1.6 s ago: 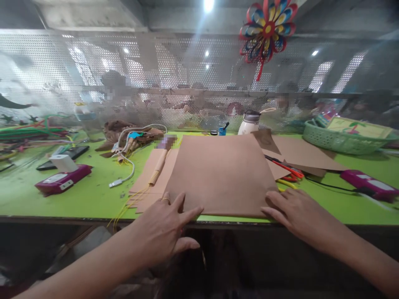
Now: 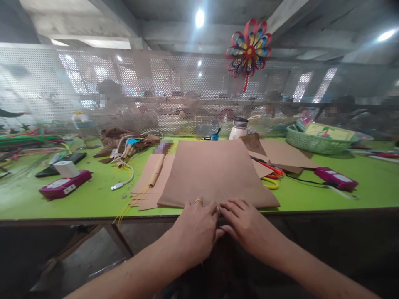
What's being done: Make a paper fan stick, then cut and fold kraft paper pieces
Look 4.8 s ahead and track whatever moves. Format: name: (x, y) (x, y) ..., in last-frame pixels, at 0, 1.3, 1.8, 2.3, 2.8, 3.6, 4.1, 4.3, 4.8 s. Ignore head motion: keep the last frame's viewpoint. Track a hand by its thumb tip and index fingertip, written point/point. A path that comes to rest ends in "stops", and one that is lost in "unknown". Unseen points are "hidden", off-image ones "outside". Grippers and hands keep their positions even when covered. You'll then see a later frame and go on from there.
black and orange utility knife: (267, 165) (267, 165) (267, 165) (267, 165) (267, 165) (267, 165) (262, 161) (262, 159) (277, 155)
left hand: (224, 231)/(218, 217) (223, 245)/(218, 214) (227, 248)/(217, 215) (200, 251)/(190, 217) (176, 240)/(166, 218) (197, 207)/(198, 191) (231, 197)/(222, 190) (241, 192)/(228, 188) (241, 192)/(231, 188)
right hand: (225, 224)/(218, 210) (285, 227)/(277, 207) (234, 241)/(227, 215) (236, 240)/(228, 217) (236, 241)/(229, 217) (241, 223)/(234, 204) (266, 161)/(265, 164) (263, 162)/(266, 166) (275, 157)/(275, 159)

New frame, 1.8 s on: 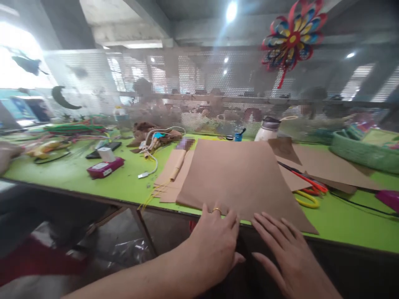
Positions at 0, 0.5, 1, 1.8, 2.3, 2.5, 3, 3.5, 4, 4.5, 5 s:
large kraft paper sheet: (238, 181) (236, 182) (233, 182) (234, 176) stops
black and orange utility knife: (303, 177) (303, 177) (303, 177) (303, 177) (296, 168) (296, 167) (318, 164) (331, 211) (357, 239) (367, 251) (359, 245)
left hand: (248, 260)/(238, 220) (218, 256)/(208, 216) (193, 237)/(184, 212) (217, 208)/(218, 191) (255, 204)/(245, 195) (268, 201)/(252, 193) (268, 201)/(255, 193) (262, 192)/(252, 195) (271, 198)/(271, 195) (268, 203)/(274, 202) (269, 202)/(274, 202)
right hand: (255, 253)/(249, 224) (257, 253)/(250, 226) (257, 254)/(251, 226) (266, 236)/(259, 213) (302, 170)/(300, 172) (297, 170)/(300, 174) (315, 165)/(314, 168) (339, 216)/(321, 206) (362, 247)/(338, 229) (381, 264)/(353, 240) (365, 254)/(339, 234)

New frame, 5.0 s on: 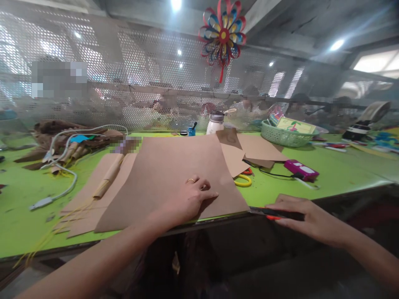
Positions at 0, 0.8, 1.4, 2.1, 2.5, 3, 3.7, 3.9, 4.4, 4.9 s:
black and orange utility knife: (276, 214) (272, 218) (261, 219) (248, 220) (241, 221) (254, 226) (246, 225) (242, 225) (239, 231) (220, 235)
left hand: (212, 199)/(219, 196) (212, 199)/(219, 197) (213, 199)/(218, 197) (211, 198)/(217, 194) (210, 197)/(216, 194) (217, 200)/(212, 202) (181, 215)/(191, 213) stops
right hand: (278, 221)/(265, 209) (277, 226)/(264, 213) (264, 227)/(252, 218) (251, 228)/(242, 215) (245, 229)/(235, 219) (257, 234)/(245, 221) (248, 232)/(240, 221) (245, 232)/(236, 222) (243, 240)/(231, 226) (222, 245)/(212, 233)

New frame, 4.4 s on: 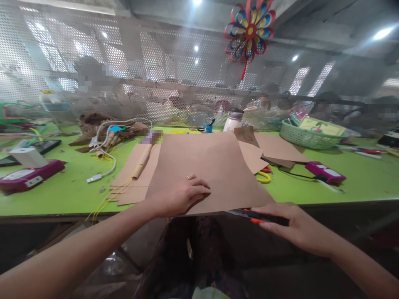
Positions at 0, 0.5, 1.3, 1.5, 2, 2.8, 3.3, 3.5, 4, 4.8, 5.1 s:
black and orange utility knife: (259, 217) (241, 217) (230, 222) (231, 221) (230, 222) (227, 225) (214, 226) (209, 227) (199, 230) stops
left hand: (207, 197)/(214, 197) (206, 198)/(213, 198) (196, 196)/(201, 198) (181, 199)/(187, 202) (177, 202)/(187, 200) (177, 202)/(187, 201) (177, 203)/(187, 201) (177, 202)/(187, 201) (177, 204)/(187, 201) (164, 206)/(171, 205) (162, 214)/(174, 205)
right hand: (263, 225)/(251, 213) (244, 225)/(233, 216) (230, 229)/(221, 218) (231, 229)/(222, 218) (231, 230)/(223, 219) (228, 234)/(219, 221) (215, 235)/(205, 224) (210, 236)/(200, 225) (199, 237)/(190, 228) (198, 240)/(189, 228) (199, 240)/(190, 229)

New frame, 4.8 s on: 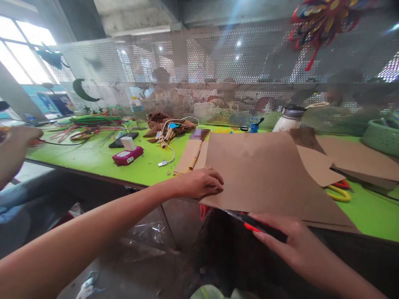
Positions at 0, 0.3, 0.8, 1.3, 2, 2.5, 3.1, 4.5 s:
black and orange utility knife: (253, 223) (254, 224) (256, 226) (251, 224) (252, 225) (263, 226) (259, 224) (267, 226)
left hand: (220, 192)/(225, 194) (220, 200)/(228, 194) (217, 197)/(226, 190) (217, 197)/(226, 190) (216, 195)/(222, 189) (219, 197)/(221, 200) (212, 204)/(222, 200) (213, 221)/(224, 198)
right hand: (257, 233)/(244, 219) (258, 234)/(245, 221) (258, 235)/(245, 220) (257, 236)/(245, 220) (256, 234)/(243, 219) (266, 237)/(253, 220) (263, 234)/(250, 218) (270, 236)/(256, 219)

